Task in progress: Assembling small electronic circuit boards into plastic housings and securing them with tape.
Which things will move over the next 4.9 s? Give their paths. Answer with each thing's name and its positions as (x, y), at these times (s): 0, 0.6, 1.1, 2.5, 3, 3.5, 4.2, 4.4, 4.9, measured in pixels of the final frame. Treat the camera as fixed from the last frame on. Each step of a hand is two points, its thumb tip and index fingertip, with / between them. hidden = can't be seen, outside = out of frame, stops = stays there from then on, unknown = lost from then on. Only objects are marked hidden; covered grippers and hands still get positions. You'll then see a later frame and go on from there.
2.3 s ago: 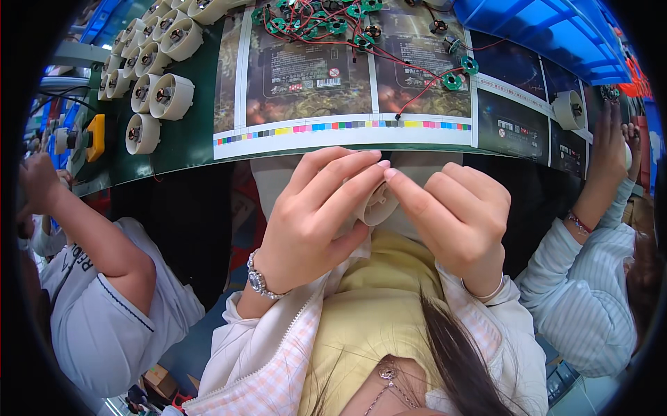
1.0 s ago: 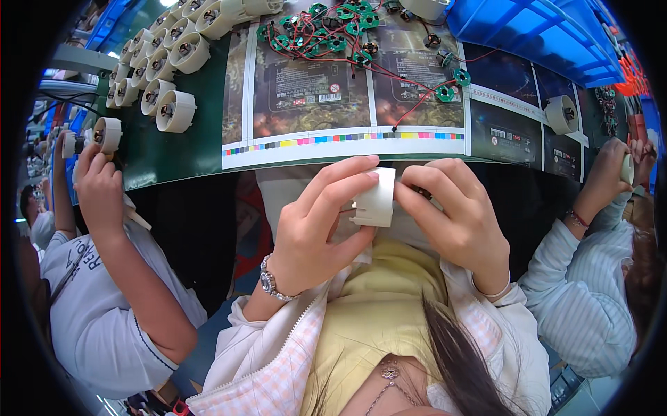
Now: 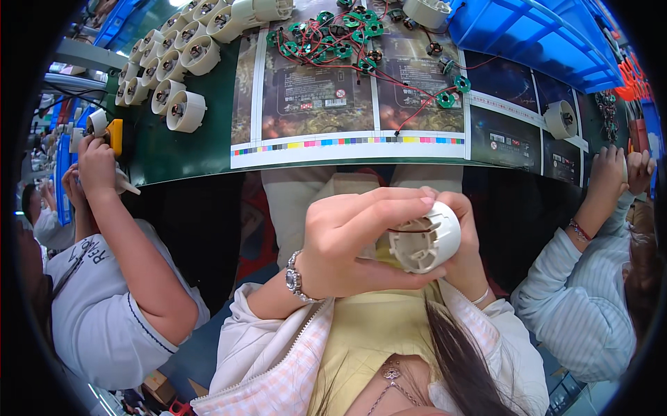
white round plastic housing: (425, 237) (451, 252) (413, 166) hidden hidden hidden hidden hidden outside
green circuit board with red wires: hidden hidden (429, 174) hidden hidden hidden hidden hidden outside
left hand: (422, 259)/(430, 204) (458, 251)/(461, 220) (419, 259)/(391, 175) outside outside (312, 1)/outside outside outside (327, 126)/(325, 99)
right hand: (422, 244)/(426, 217) (427, 241)/(432, 216) (426, 200)/(421, 192) (257, 240)/(255, 223) (278, 293)/(267, 294) (265, 290)/(274, 285) (284, 219)/(282, 212) (288, 232)/(287, 224) (545, 146)/(558, 135)

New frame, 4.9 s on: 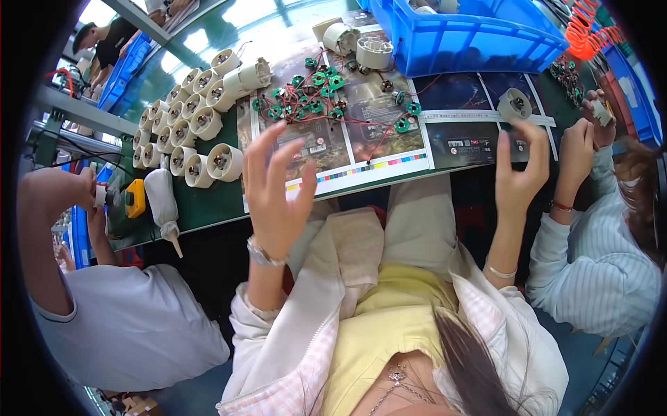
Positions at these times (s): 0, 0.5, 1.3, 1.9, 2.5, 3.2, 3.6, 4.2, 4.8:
white round plastic housing: (514, 106) (402, 184) (241, 169) stops
white round plastic housing: (255, 74) (255, 74) (255, 74) (261, 70) (260, 71) (331, 196) (332, 221) (343, 214) (363, 211)
white round plastic housing: (237, 83) (237, 83) (237, 83) (253, 81) (266, 80) stops
green circuit board with red wires: (413, 108) (413, 108) (422, 116) (444, 106) (447, 107) (431, 203) (422, 210) (401, 216) (383, 213)
left hand: (315, 169)/(309, 148) (375, 229)/(361, 184) (257, 168)/(233, 139) (247, 92)/(265, 57) (246, 76)/(265, 46) (348, 217)/(328, 166) (347, 232)/(335, 188) (344, 239)/(346, 190) (358, 239)/(342, 200)
right hand: (503, 137)/(511, 122) (397, 207)/(407, 150) (423, 124)/(419, 115) (446, 103)/(437, 104) (451, 102)/(440, 103) (394, 215)/(399, 216) (388, 231)/(397, 228) (383, 226)/(379, 216) (383, 217)/(377, 204)

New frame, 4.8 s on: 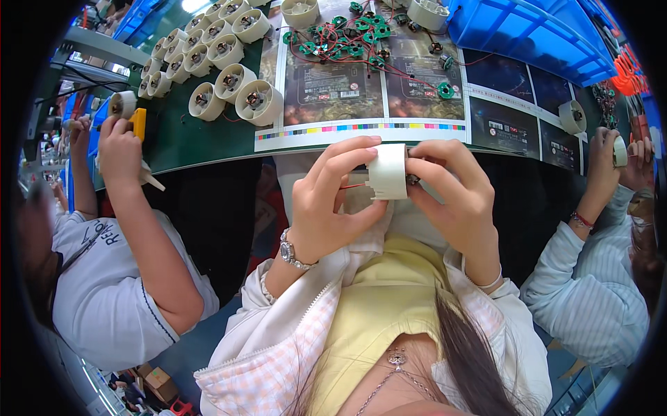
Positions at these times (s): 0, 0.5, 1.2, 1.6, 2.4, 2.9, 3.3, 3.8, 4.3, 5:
white round plastic housing: (258, 102) (258, 102) (258, 102) (258, 102) (258, 102) (258, 102) (258, 102) (258, 102) (258, 102) (235, 80)
white round plastic housing: (388, 172) (405, 199) (437, 193) (416, 144) (416, 172) (414, 180) (407, 182) (407, 169) (407, 151) (292, 73)
green circuit board with red wires: (413, 179) hidden hidden hidden (416, 171) (414, 178) (407, 181) (408, 166) (401, 159) (288, 69)
left hand: (374, 202)/(368, 155) (407, 226)/(395, 175) (442, 203)/(443, 158) (412, 167)/(434, 133) (423, 198)/(401, 159) (410, 212)/(396, 180) (406, 215)/(387, 185) (403, 205)/(398, 171) (384, 171)/(401, 128) (304, 99)/(295, 74)
right hand: (409, 183)/(408, 167) (409, 209)/(406, 185) (424, 187)/(429, 160) (430, 163)/(430, 150) (409, 178)/(387, 139) (408, 186)/(383, 139) (404, 195)/(380, 145) (399, 183)/(386, 136) (391, 170)/(398, 119) (452, 104)/(451, 99)

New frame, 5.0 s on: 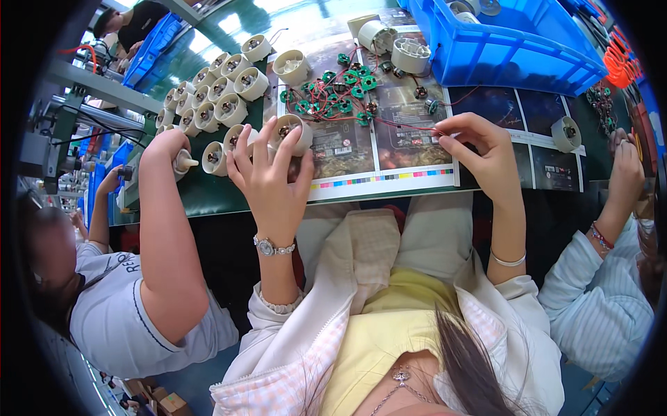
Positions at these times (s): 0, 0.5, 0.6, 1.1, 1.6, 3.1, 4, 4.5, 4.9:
white round plastic housing: (291, 134) (234, 136) stops
white round plastic housing: (291, 67) (291, 67) (291, 67) (290, 69) (357, 172) (370, 208) (383, 237) (405, 242) (419, 233)
green circuit board with red wires: (287, 131) (230, 135) stops
green circuit board with red wires: (439, 132) (449, 140) (448, 140) (461, 144) (475, 150) hidden (405, 227) (402, 218) (399, 210)
left hand: (305, 154)/(294, 132) (246, 149)/(235, 138) (243, 142)/(226, 130) (292, 88)/(283, 73) (360, 201)/(362, 143) (363, 231)/(362, 181) (386, 262)/(377, 212) (431, 248)/(404, 214) (437, 239)/(424, 194)
right hand: (441, 146)/(439, 141) (452, 134)/(447, 130) (449, 140)/(442, 135) (447, 142)/(440, 138) (446, 152)/(443, 148) (398, 227)/(387, 212) (398, 243)/(395, 223) (400, 252)/(399, 229) (409, 231)/(409, 206)

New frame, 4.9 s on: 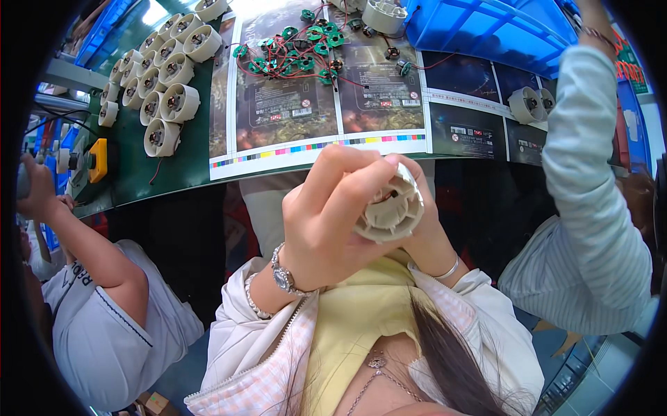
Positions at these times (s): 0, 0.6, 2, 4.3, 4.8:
white round plastic housing: (390, 205) (358, 165) (133, 103) stops
white round plastic housing: (525, 105) (525, 105) (302, 192) (142, 157) (142, 157)
white round plastic housing: (545, 103) (545, 103) (305, 131) (164, 121) (164, 121)
green circuit board with red wires: (369, 179) (364, 166) (128, 103) stops
left hand: (409, 211)/(402, 160) (359, 177)/(362, 151) (163, 146)/(147, 136) (286, 320)/(301, 278) (266, 310)/(285, 283)
right hand: (376, 202)/(376, 174) (385, 189)/(388, 157) (292, 201)/(295, 158) (351, 119)/(356, 104) (355, 118)/(359, 104)

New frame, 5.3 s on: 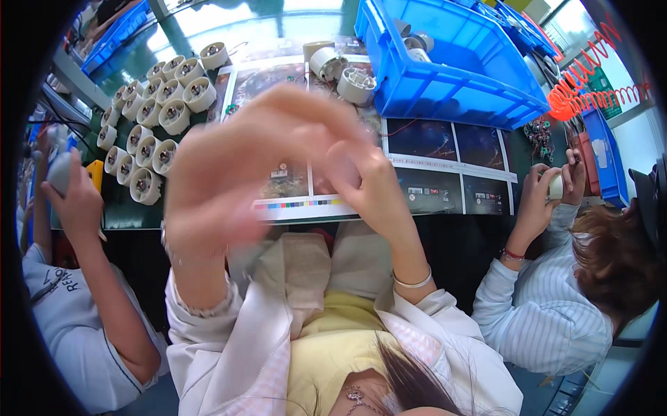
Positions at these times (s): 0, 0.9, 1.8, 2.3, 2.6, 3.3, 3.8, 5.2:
white round plastic housing: (332, 68) (289, 41) (241, 199) (243, 181) (257, 215) (288, 260) (305, 254) (304, 249)
white round plastic housing: (321, 60) (274, 33) (214, 186) (234, 195) (239, 201) stops
green circuit board with red wires: hidden (328, 172) (345, 157) (357, 80) (374, 197) (399, 275) (361, 301) (323, 249)
left hand: (319, 184)/(353, 151) (300, 51)/(290, 16) (256, 212)/(239, 182) (272, 203)/(251, 174) (271, 231)/(222, 198) (313, 268)/(268, 236) (315, 270)/(287, 221) (301, 262)/(305, 230)
right hand: (335, 174)/(333, 159) (322, 180)/(312, 153) (343, 153)/(345, 151) (309, 84)/(313, 88) (309, 192)/(324, 192) (344, 269)/(357, 265) (314, 283)/(322, 286) (320, 261)/(314, 244)

